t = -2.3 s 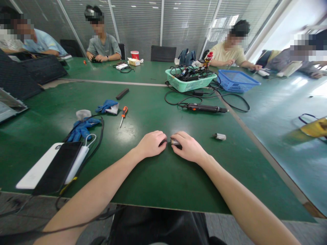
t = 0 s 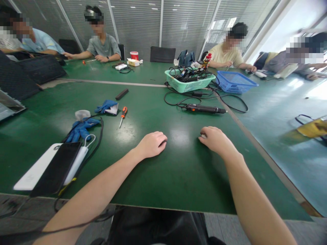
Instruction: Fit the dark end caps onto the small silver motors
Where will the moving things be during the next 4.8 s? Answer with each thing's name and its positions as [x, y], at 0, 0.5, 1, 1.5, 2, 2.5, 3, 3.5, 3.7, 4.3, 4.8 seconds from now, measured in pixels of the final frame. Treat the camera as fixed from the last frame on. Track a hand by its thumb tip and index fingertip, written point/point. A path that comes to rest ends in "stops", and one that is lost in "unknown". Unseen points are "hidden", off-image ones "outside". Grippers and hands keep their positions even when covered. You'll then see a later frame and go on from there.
long silver motor: [203, 136] [197, 138] [189, 140] [182, 141] [178, 145] [178, 143] [178, 143] [177, 146] stops
left hand: [165, 143]/[166, 143] [164, 143]/[166, 144] [165, 143]/[164, 143] [165, 143]/[165, 143] [165, 144]/[166, 144] [166, 144]/[166, 144] [165, 144]/[166, 144] [166, 145]/[168, 144] [166, 145]/[168, 142] [165, 143]/[169, 137] [165, 144]/[167, 143]
right hand: [201, 137]/[201, 135] [196, 134]/[200, 130] [174, 147]/[168, 136] [182, 144]/[181, 135] [182, 149]/[180, 143] [182, 147]/[175, 139] [182, 147]/[174, 135] [181, 149]/[173, 142] [181, 150]/[172, 138] [181, 150]/[175, 144] [175, 152]/[171, 143]

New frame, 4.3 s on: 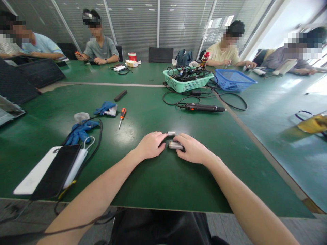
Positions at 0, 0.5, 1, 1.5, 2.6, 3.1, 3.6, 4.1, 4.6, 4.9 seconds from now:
short silver motor: [171, 134] [172, 137] [170, 132] [169, 129] [169, 129] [160, 110] [173, 130] stops
left hand: [164, 144]/[168, 137] [164, 145]/[166, 143] [163, 143]/[166, 141] [165, 145]/[166, 144] stops
right hand: [180, 150]/[174, 144] [174, 152]/[170, 143] [173, 152]/[171, 144] [171, 149]/[169, 142] [170, 135]/[168, 131] [161, 111]/[159, 109] [174, 134]/[171, 128] [175, 134]/[174, 129] [175, 133]/[173, 128] [175, 133]/[173, 127]

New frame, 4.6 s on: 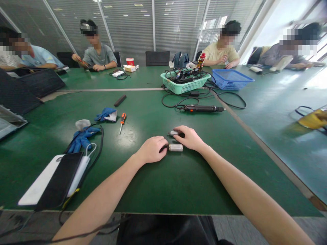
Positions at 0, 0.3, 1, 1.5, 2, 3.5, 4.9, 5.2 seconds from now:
long silver motor: [176, 148] [176, 148] [176, 148] [176, 148] [176, 148] [176, 148] [173, 143] [172, 138]
short silver motor: [174, 133] [174, 132] [173, 135] [173, 137] [172, 136] [174, 129] [186, 133] [178, 151]
left hand: [166, 149]/[166, 148] [166, 149]/[166, 148] [165, 149]/[166, 148] [165, 149]/[166, 149] [165, 149]/[166, 149] [165, 149]/[166, 148] [171, 146]/[170, 142] [169, 141]/[169, 137]
right hand: [176, 136]/[173, 131] [176, 136]/[173, 130] [177, 135]/[174, 134] [176, 138]/[173, 133] [177, 138]/[173, 133] [174, 131]/[173, 128] [186, 135]/[185, 134] [177, 153]/[177, 151]

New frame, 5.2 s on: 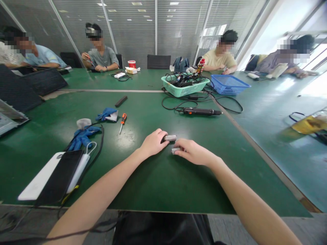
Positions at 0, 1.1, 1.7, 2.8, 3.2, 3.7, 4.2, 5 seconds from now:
left hand: [168, 142]/[167, 137] [165, 153]/[165, 151] stops
right hand: [175, 152]/[175, 151] [170, 153]/[168, 150] stops

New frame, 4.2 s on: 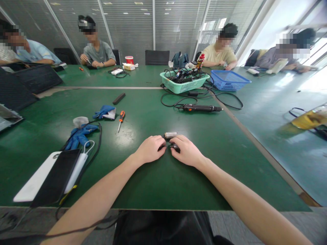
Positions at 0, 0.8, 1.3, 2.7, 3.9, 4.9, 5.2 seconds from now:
long silver motor: [171, 135] [171, 135] [171, 135] [171, 135] [170, 135] [171, 143] [170, 144]
short silver motor: [173, 146] [173, 147] [172, 147] [209, 134] [218, 138] stops
right hand: [174, 149]/[170, 145] [173, 150]/[169, 146] [171, 149]/[168, 148] [206, 135]/[205, 134] [170, 140]/[166, 132] [169, 145]/[167, 141] [169, 146]/[167, 144]

